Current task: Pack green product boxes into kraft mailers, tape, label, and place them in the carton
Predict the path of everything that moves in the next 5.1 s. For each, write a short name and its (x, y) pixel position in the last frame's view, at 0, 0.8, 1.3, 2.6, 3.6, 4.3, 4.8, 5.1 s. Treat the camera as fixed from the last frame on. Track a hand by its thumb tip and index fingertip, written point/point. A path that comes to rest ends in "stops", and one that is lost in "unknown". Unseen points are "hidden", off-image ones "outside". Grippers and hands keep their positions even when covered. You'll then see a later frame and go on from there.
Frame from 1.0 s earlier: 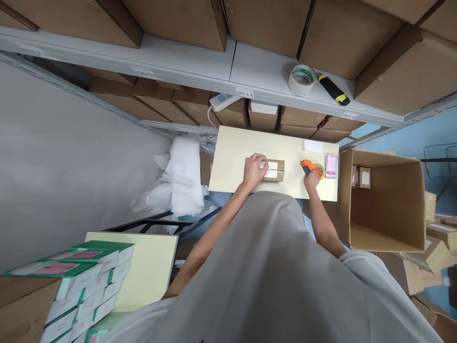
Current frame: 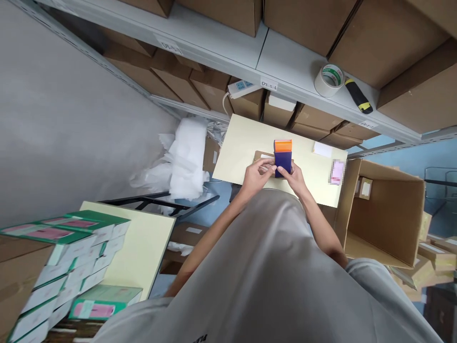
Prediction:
orange and blue tape dispenser: (283, 157) (281, 166) (284, 176) (270, 163) (314, 171) (303, 174) (306, 171) (306, 172)
left hand: (276, 165)/(274, 160) (266, 165)/(264, 165) (253, 159)/(251, 162) (254, 162)/(251, 157) (256, 162)/(252, 161) stops
right hand: (278, 167)/(277, 163) (279, 182)/(279, 171) (285, 189)/(289, 185) (266, 163)/(280, 169) (308, 174)/(318, 179) (299, 176)/(303, 176) (303, 177)/(306, 171) (304, 179)/(306, 173)

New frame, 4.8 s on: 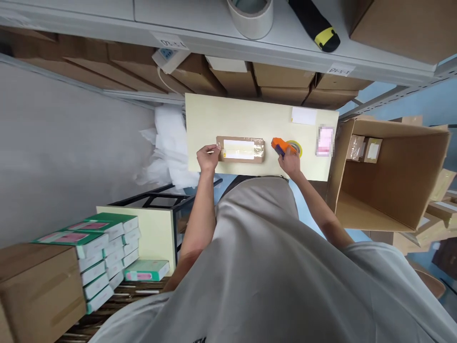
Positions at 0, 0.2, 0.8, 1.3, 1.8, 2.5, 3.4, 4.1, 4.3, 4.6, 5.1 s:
small kraft mailer box: (241, 150) (241, 150) (243, 149) (242, 150) (238, 143) (233, 144) (232, 140) stops
orange and blue tape dispenser: (286, 148) (287, 148) (286, 151) (286, 151) (286, 151) (286, 151) (284, 143) (267, 162) (263, 168) (265, 170) (269, 173)
left hand: (219, 147)/(218, 147) (220, 148)/(220, 148) (240, 151)/(227, 147) (223, 148)/(220, 143) (223, 149)/(219, 139) (218, 156)/(216, 146) (264, 169)/(263, 163) (268, 174)/(268, 172) (259, 173)/(260, 169) (248, 175)/(246, 167) (251, 185)/(253, 183)
right hand: (281, 155)/(287, 147) (284, 157)/(288, 149) (249, 149)/(268, 142) (259, 151)/(272, 145) (247, 149)/(264, 148) (252, 161)/(256, 157) (279, 149)/(283, 145) (264, 168)/(268, 168) (262, 175)/(266, 170) (266, 181)/(268, 172) (272, 184)/(273, 179)

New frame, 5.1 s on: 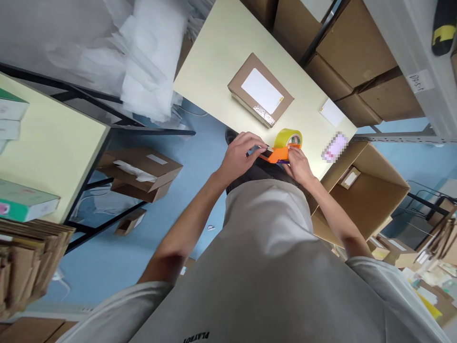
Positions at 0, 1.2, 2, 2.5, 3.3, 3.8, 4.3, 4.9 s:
small kraft mailer box: (261, 91) (261, 91) (261, 91) (259, 86) (271, 93) (271, 102) (264, 98) (257, 94)
orange and blue tape dispenser: (283, 149) (293, 147) (292, 142) (289, 144) (303, 155) (299, 128) (267, 129) (272, 139)
left hand: (266, 149)/(264, 148) (250, 126)/(247, 128) (253, 106)/(253, 108) (263, 105)/(254, 95) (266, 108)/(259, 97) (262, 115)/(260, 100) unknown
right hand: (277, 162)/(279, 158) (290, 157)/(296, 153) (287, 149)/(293, 148) (284, 152)/(287, 151) (295, 161)/(300, 157) (296, 139)/(296, 131) (267, 140)/(263, 133) (269, 149)/(266, 143)

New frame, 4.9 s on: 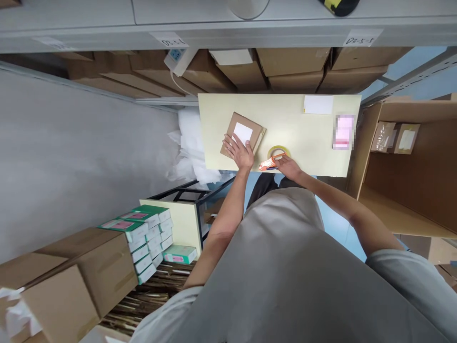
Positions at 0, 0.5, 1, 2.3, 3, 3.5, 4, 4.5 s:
small kraft mailer box: (243, 136) (244, 135) (242, 139) (242, 150) (241, 150) stops
orange and blue tape dispenser: (274, 159) (291, 155) (284, 156) (293, 138) (283, 123) (273, 133) (260, 129) (183, 39)
left hand: (246, 142)/(232, 135) (250, 136)/(231, 133) (254, 122)/(227, 118) (257, 172)/(262, 148) (260, 166)/(264, 148) (249, 144)/(253, 145) (236, 139)/(239, 137) (160, 71)/(170, 66)
right hand: (278, 167)/(275, 162) (292, 164)/(291, 154) (288, 164)/(283, 157) (299, 144)/(294, 141) (279, 134)/(286, 123) (266, 140)/(278, 130) (252, 137)/(266, 127) (174, 69)/(211, 51)

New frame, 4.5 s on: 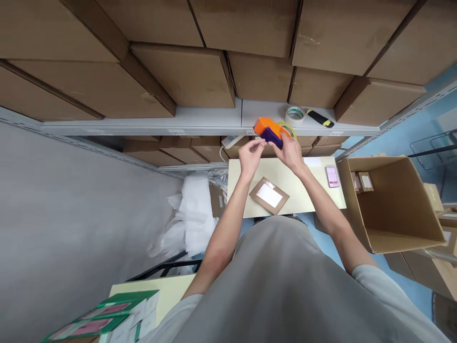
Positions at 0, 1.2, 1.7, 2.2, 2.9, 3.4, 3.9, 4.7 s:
small kraft mailer box: (269, 195) (269, 195) (273, 194) (290, 186) (287, 187) (291, 176) (293, 181) (297, 180)
orange and blue tape dispenser: (273, 132) (255, 115) stops
left hand: (265, 142)/(265, 141) (242, 200)/(233, 198) (268, 174)/(263, 183) (280, 187)/(278, 192) (283, 188)/(277, 189) (285, 186)/(279, 181) (289, 187)/(278, 179) (302, 165)/(301, 164)
right hand: (268, 142)/(277, 136) (293, 186)/(291, 185) (291, 192)/(282, 197) unknown

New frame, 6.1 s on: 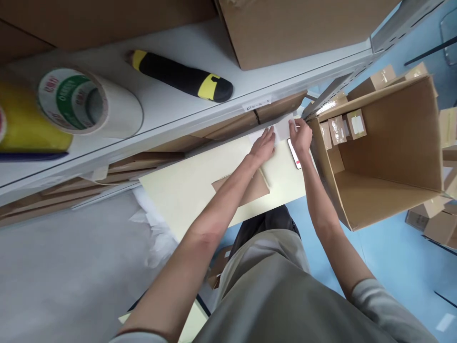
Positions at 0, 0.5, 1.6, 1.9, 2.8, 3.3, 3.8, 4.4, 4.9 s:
small kraft mailer box: (246, 188) (246, 188) (246, 188) (238, 189) (229, 204) (228, 203) (228, 203) (177, 259) (177, 259)
white shipping label: (281, 130) (286, 128) (251, 211) (253, 193) (243, 212) (247, 227) (234, 214) (196, 254) (179, 285)
left hand: (274, 150)/(278, 134) (280, 151)/(279, 134) (247, 215)/(245, 211) (233, 200)/(232, 194) (221, 215)/(214, 203) (222, 216)/(219, 204) (214, 211)/(210, 202) (177, 243)/(208, 232) (174, 290)/(192, 271)
right hand: (291, 119)/(290, 123) (299, 122)/(296, 129) (256, 203)/(259, 191) (257, 191)/(265, 184) (250, 212)/(254, 200) (252, 224)/(252, 209) (238, 213)/(249, 202) (204, 259)/(227, 244) (179, 291)/(207, 258)

